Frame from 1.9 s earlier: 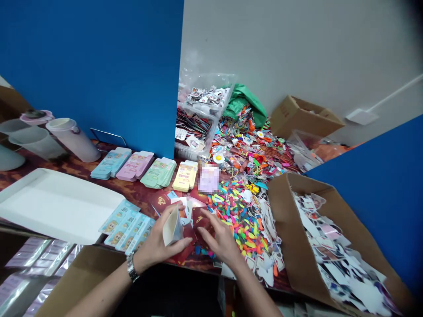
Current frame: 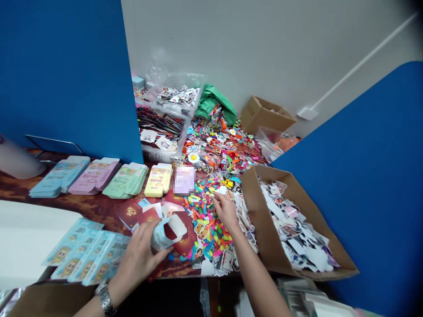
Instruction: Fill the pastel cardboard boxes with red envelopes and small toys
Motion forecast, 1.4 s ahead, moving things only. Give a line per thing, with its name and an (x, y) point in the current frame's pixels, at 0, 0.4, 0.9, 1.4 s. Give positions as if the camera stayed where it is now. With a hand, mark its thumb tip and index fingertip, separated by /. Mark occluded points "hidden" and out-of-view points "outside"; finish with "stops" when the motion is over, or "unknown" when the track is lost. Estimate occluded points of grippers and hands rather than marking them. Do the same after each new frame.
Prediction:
light blue cardboard box: (167, 234) (170, 236) (172, 237) (175, 227)
red envelope: (170, 232) (175, 234) (176, 235) (177, 225)
left hand: (170, 243)/(163, 220) (173, 246)/(167, 222) (175, 247)/(170, 221) (176, 238)/(170, 215)
right hand: (214, 199)/(213, 193) (208, 196)/(208, 193) (208, 202)/(207, 199) (201, 207)/(202, 211)

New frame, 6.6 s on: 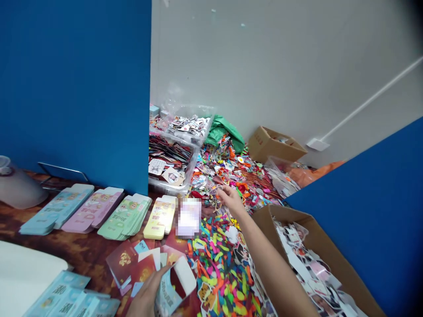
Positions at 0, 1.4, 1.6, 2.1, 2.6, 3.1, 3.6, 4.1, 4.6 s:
light blue cardboard box: hidden (155, 307) (155, 314) (146, 316) (143, 309) (144, 303) (145, 307) outside (145, 315)
black and white panda trinket: hidden (164, 297) (163, 312) hidden hidden hidden hidden hidden hidden
right hand: (217, 188)/(216, 193) (174, 289)/(161, 306) (171, 286)/(155, 296) (152, 309)/(150, 300) outside/(154, 309) (161, 309)/(157, 300) (160, 304)/(156, 304) (162, 305)/(155, 284) (159, 313)/(144, 313)

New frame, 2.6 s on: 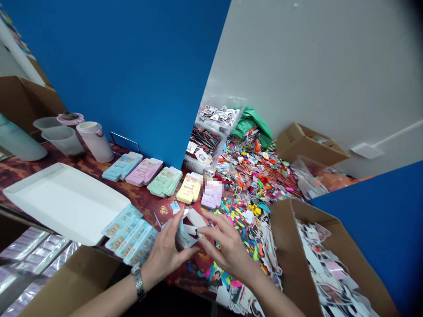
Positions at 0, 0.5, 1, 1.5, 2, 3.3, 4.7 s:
left hand: (193, 243)/(182, 210) (188, 236)/(183, 213) (187, 239)/(189, 217) (190, 246)/(190, 220) (189, 243)/(184, 212) (188, 244)/(180, 210) (185, 241)/(181, 210)
right hand: (203, 238)/(197, 230) (200, 234)/(197, 229) (198, 232)/(195, 232) (200, 232)/(198, 216) (199, 235)/(190, 231) (197, 235)/(188, 224) (197, 238)/(196, 215)

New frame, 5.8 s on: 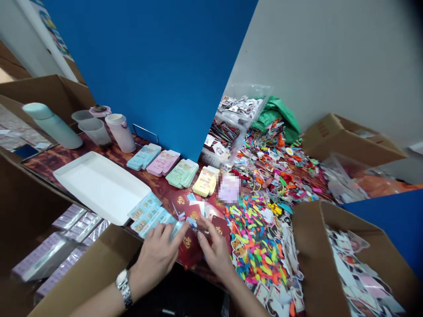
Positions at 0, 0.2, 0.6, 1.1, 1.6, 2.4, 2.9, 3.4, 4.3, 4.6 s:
light blue cardboard box: (176, 231) (170, 221) (165, 231) stops
light blue cardboard box: hidden hidden (149, 151) (150, 151) (188, 183) (206, 209) (203, 212) (204, 213) (183, 203) (185, 204)
left hand: (174, 242)/(189, 222) (169, 231)/(181, 216) (155, 162)/(145, 151) (157, 153)/(140, 147) (189, 192)/(182, 166) (202, 219)/(205, 200) (199, 222)/(203, 193) (202, 221)/(208, 191) (193, 217)/(184, 188) (194, 217)/(185, 189)
right hand: (200, 234)/(198, 218) (198, 234)/(195, 218) (202, 235)/(199, 220) (201, 238)/(197, 224) (201, 202)/(201, 184) (212, 218)/(206, 206) (212, 214)/(206, 206) (212, 217)/(212, 200) (193, 245)/(190, 215) (195, 243)/(192, 215)

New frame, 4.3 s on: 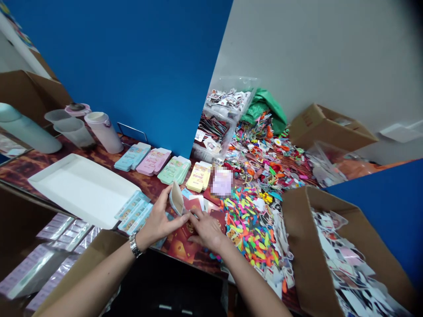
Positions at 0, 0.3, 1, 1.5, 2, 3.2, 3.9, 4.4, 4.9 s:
light blue cardboard box: (176, 201) (178, 201) (186, 202) (197, 209) (206, 218) (211, 225) (214, 220) (217, 223) (218, 225)
red envelope: (196, 220) (196, 216) (225, 191) (198, 205) (209, 216) (214, 222) (218, 222) (221, 222) (221, 225)
left hand: (187, 214)/(176, 185) (188, 213)/(177, 186) (191, 212)/(183, 193) (200, 216)/(193, 198) (207, 227)/(204, 203) (212, 233)/(209, 209) (215, 228)/(211, 207) (214, 230)/(213, 206) (215, 233)/(215, 209)
right hand: (190, 241)/(185, 212) (191, 238)/(188, 211) (239, 188)/(238, 180) (214, 217)/(209, 207) (257, 197)/(252, 189) (255, 204)/(254, 205) (226, 218)/(220, 211) (257, 188)/(254, 186) (250, 195)/(256, 187)

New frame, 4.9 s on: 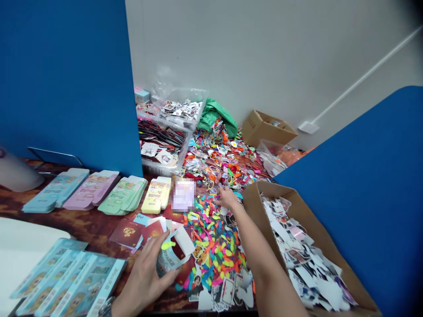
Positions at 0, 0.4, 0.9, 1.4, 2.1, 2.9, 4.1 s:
light blue cardboard box: (173, 252) (174, 253) (174, 254) (173, 254) (169, 244) (166, 246) (171, 249)
red envelope: (178, 249) (179, 250) (179, 252) (177, 252) (174, 240) hidden hidden
small neon yellow toy: (168, 245) (169, 246) (169, 247) (166, 249) (163, 237) (162, 237) hidden
yellow and purple packet: hidden hidden (220, 190) (223, 190) (200, 211) (172, 243) (175, 243)
left hand: (172, 261)/(169, 232) (173, 263)/(172, 233) (173, 265)/(172, 234) (172, 264)/(170, 237) (172, 254)/(165, 228) (168, 254)/(162, 226) (172, 259)/(165, 228)
right hand: (213, 201)/(218, 192) (215, 198)/(216, 193) (222, 192)/(220, 192) (227, 191)/(226, 188) (210, 211)/(210, 200) (181, 241)/(172, 237) (213, 214)/(210, 211)

